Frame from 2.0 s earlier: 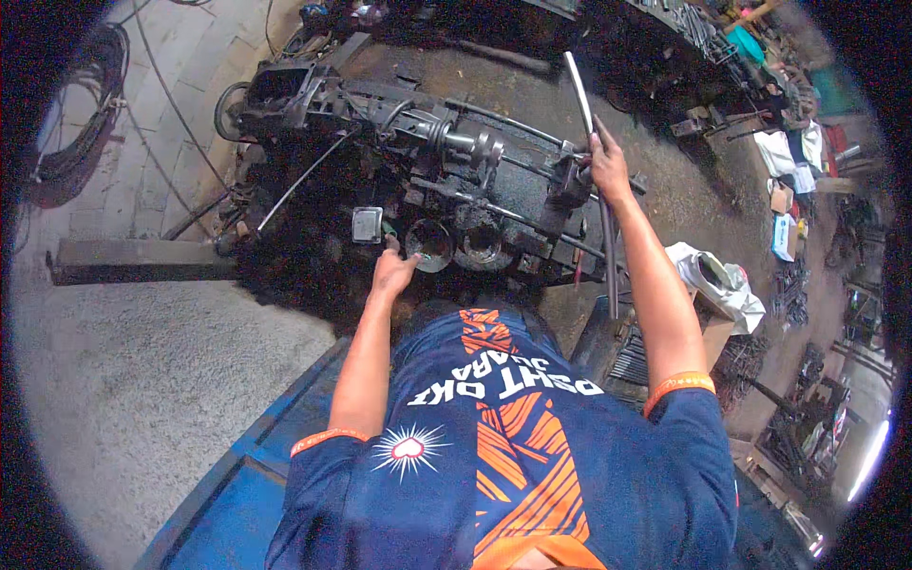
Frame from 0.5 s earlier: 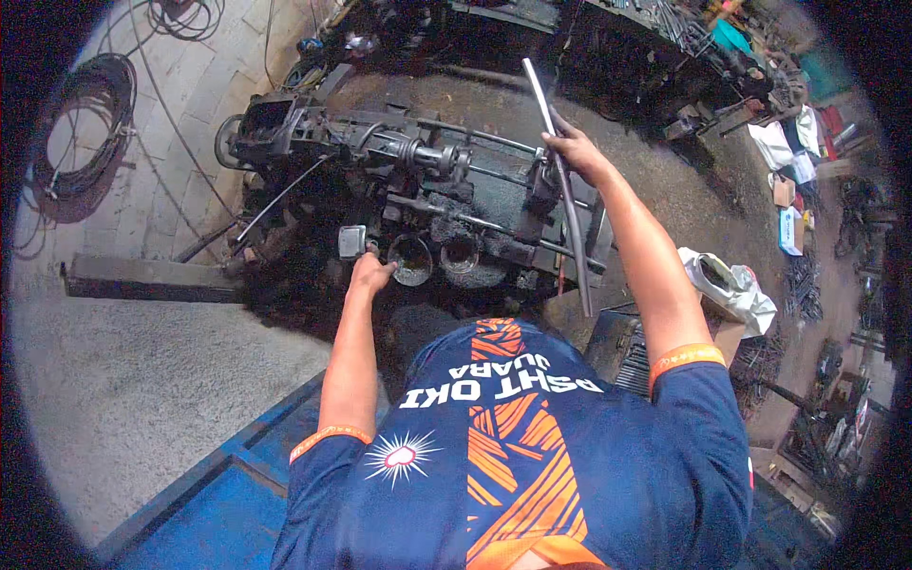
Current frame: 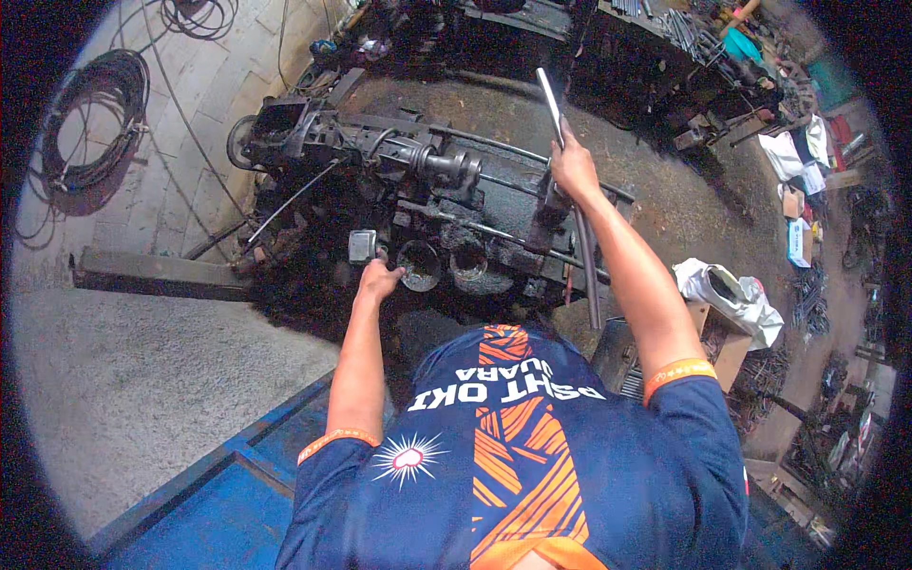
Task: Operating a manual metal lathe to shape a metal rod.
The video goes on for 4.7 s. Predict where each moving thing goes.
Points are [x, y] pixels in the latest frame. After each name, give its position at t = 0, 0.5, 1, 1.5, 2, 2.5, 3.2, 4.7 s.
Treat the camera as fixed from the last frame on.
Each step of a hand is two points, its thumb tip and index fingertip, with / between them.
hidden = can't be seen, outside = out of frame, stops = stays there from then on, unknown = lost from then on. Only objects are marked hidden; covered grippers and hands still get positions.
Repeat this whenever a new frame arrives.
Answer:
long steel vise handle bar: [577, 192] [577, 192] [578, 194] [580, 196] [583, 197] [586, 197] [588, 197] [597, 179]
right hand: [553, 144]/[562, 120] [555, 144]/[566, 118] [556, 141]/[568, 119] [560, 136]/[566, 118] [562, 137]/[569, 121] [563, 137]/[571, 119] [565, 140]/[574, 120] [598, 238]/[618, 213]

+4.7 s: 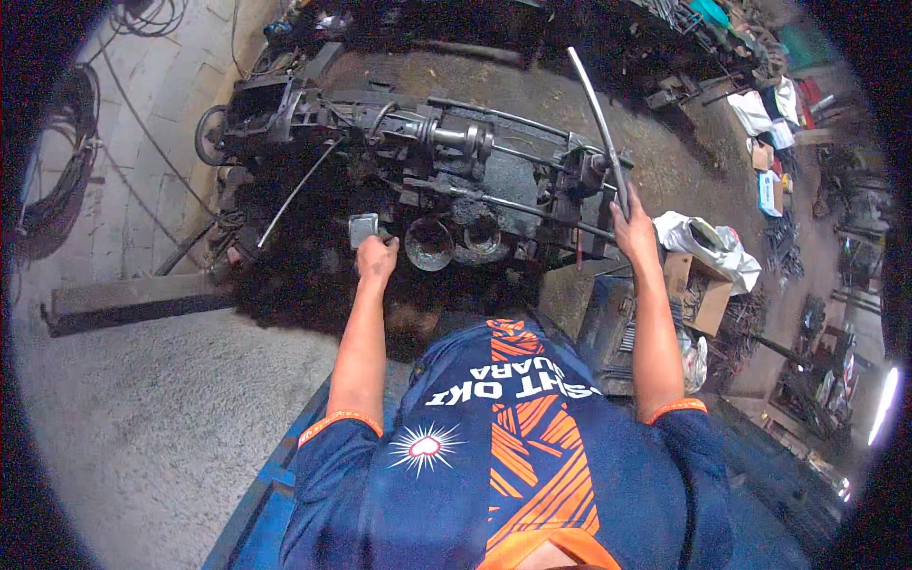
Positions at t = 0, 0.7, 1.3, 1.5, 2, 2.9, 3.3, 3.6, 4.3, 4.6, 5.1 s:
long steel vise handle bar: [610, 150] [618, 170] [646, 186] [645, 186] [644, 181] [642, 177] [639, 177] [640, 176] [640, 176] [640, 176] [635, 183]
green switch lever: [383, 238] [389, 243] [395, 251] stops
left hand: [396, 239]/[389, 239] [393, 247]/[382, 246] [410, 282]/[401, 282] [527, 266]/[519, 266] [558, 248]/[551, 246] [530, 184]/[530, 182] [526, 167]/[521, 168] [525, 166]/[520, 167] [529, 166]/[524, 167] [540, 207]/[539, 211] [553, 239]/[546, 239]
right hand: [615, 206]/[630, 181] [621, 199]/[615, 199] [651, 220]/[645, 224] [646, 219]/[639, 222] [645, 218]/[640, 220] [642, 218]/[637, 219] [640, 219]/[636, 220] stops

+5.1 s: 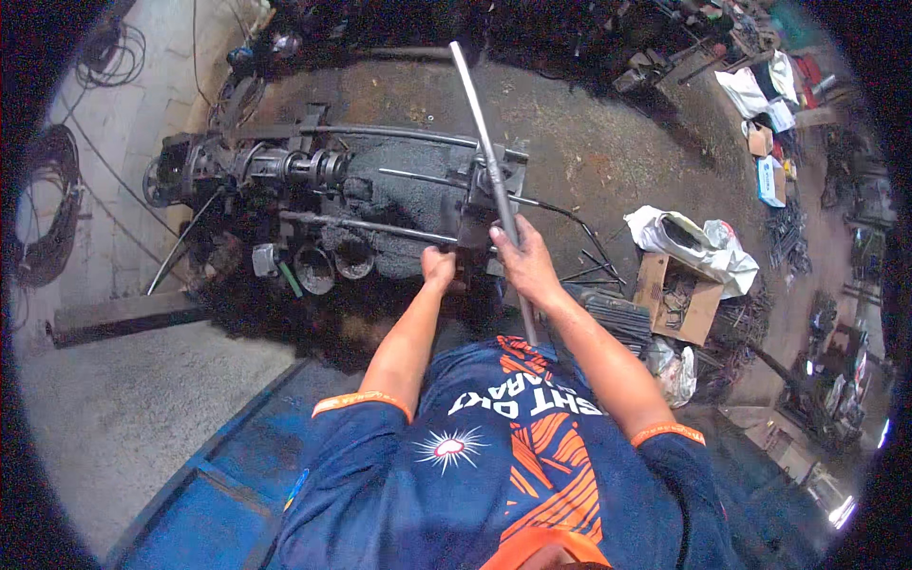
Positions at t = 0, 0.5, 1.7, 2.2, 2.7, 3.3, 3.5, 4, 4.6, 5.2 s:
long steel vise handle bar: [497, 182] [500, 174] [491, 165] [496, 171] [498, 182] [518, 174] [519, 171] [489, 172] [475, 182] [474, 139]
steel rod with shiny machined ends: [439, 181] [439, 181] [439, 181] [439, 181] [439, 181] [439, 181] [439, 181] [439, 181] [433, 189] [405, 154]
left hand: [453, 252]/[448, 252] [433, 97]/[472, 56] [465, 134]/[482, 112] [454, 80]/[449, 80] [454, 75]/[451, 76] [476, 79]/[476, 75] [480, 77]/[475, 77] [411, 284]/[401, 286] [454, 192]/[457, 197] [415, 152]/[421, 154]
right hand: [494, 233]/[501, 234] [515, 297]/[527, 269] [523, 287]/[535, 279] [527, 298]/[542, 276] [520, 287]/[538, 287] [560, 292]/[561, 292] [574, 290]/[574, 288] [578, 92]/[591, 71] [420, 201]/[445, 192] [500, 230]/[526, 192]

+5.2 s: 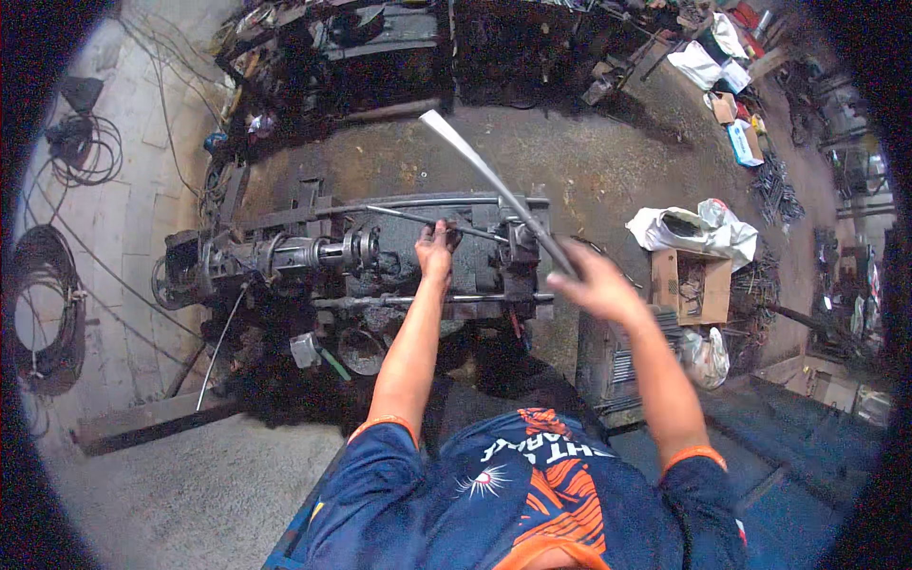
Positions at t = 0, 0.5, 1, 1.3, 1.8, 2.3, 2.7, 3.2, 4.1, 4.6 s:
long steel vise handle bar: [510, 199] [522, 247] [497, 211] [520, 242] [601, 253] [601, 253] [601, 253] [501, 228] [305, 162] [281, 157]
steel rod with shiny machined ends: [435, 222] [439, 215] [378, 246] [378, 414] [460, 328] [723, 275] [701, 312] [646, 371] [624, 397] [624, 397]
left hand: [442, 218]/[446, 218] [441, 213]/[445, 212] [356, 244]/[363, 245] [365, 412]/[373, 411] [423, 337]/[425, 325] [692, 256]/[677, 245] [686, 307]/[679, 299] [587, 273]/[593, 241] [409, 222]/[383, 214] [370, 241]/[354, 210]
right hand: [553, 281]/[564, 238] [588, 192]/[609, 161] [551, 238]/[528, 209] [531, 227]/[511, 223] [534, 384]/[509, 349] [730, 266]/[698, 258] [676, 331]/[688, 313] [643, 370]/[644, 372] [616, 371]/[616, 375] [614, 376]/[615, 376]

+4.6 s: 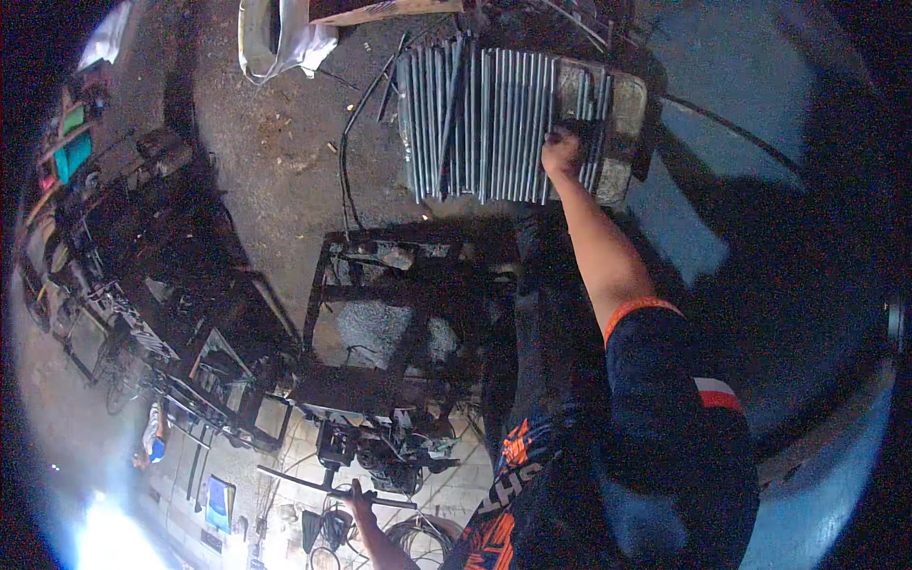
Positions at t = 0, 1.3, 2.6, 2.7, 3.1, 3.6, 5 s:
left hand: [365, 485]/[352, 483] [348, 475]/[333, 486] [346, 476]/[327, 484] [346, 476]/[327, 485] [346, 476]/[331, 488] [342, 474]/[334, 484] [338, 477]/[332, 479]
right hand: [550, 135]/[552, 129] [568, 166]/[560, 149] [543, 136]/[549, 126] [543, 136]/[549, 125] [543, 135]/[551, 120] [541, 126]/[551, 112] [542, 115]/[554, 111]

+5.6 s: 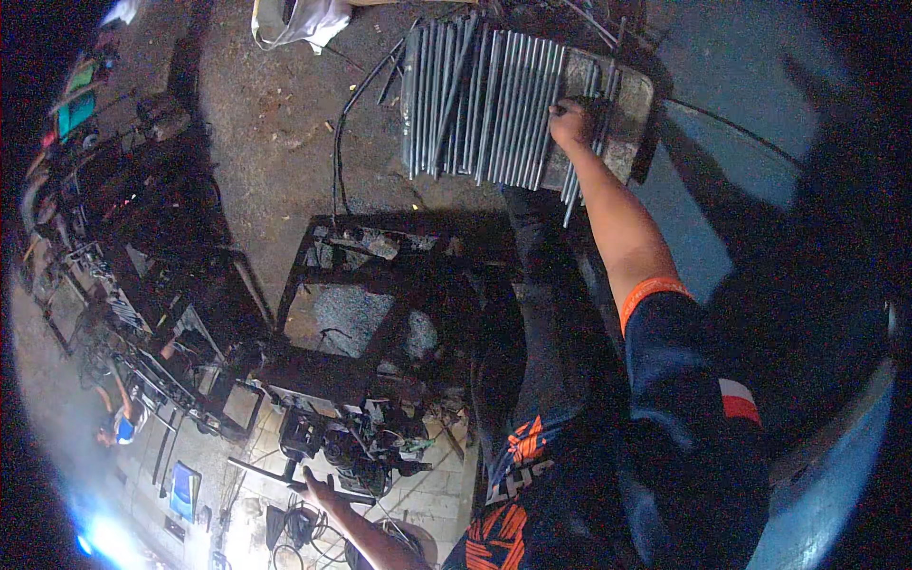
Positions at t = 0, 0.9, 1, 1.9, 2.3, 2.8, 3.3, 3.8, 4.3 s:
long steel vise handle bar: [301, 486] [301, 485] [301, 486] [306, 491] [315, 510] [300, 484] stops
dark steel rod: hidden hidden hidden hidden hidden hidden [621, 151] [330, 331] outside
left hand: [304, 468]/[290, 480] [301, 473]/[299, 470] [301, 473]/[299, 470] [313, 466]/[324, 462] [323, 478]/[311, 482] [298, 464]/[297, 458] [561, 189]/[549, 168] [264, 343]/[289, 319] outside
right hand: [550, 107]/[558, 105] [549, 111]/[556, 106] [549, 111]/[557, 106] [344, 462]/[329, 452] [412, 333]/[409, 321] [617, 127]/[625, 121] [607, 136]/[619, 126] [448, 330]/[444, 295] outside

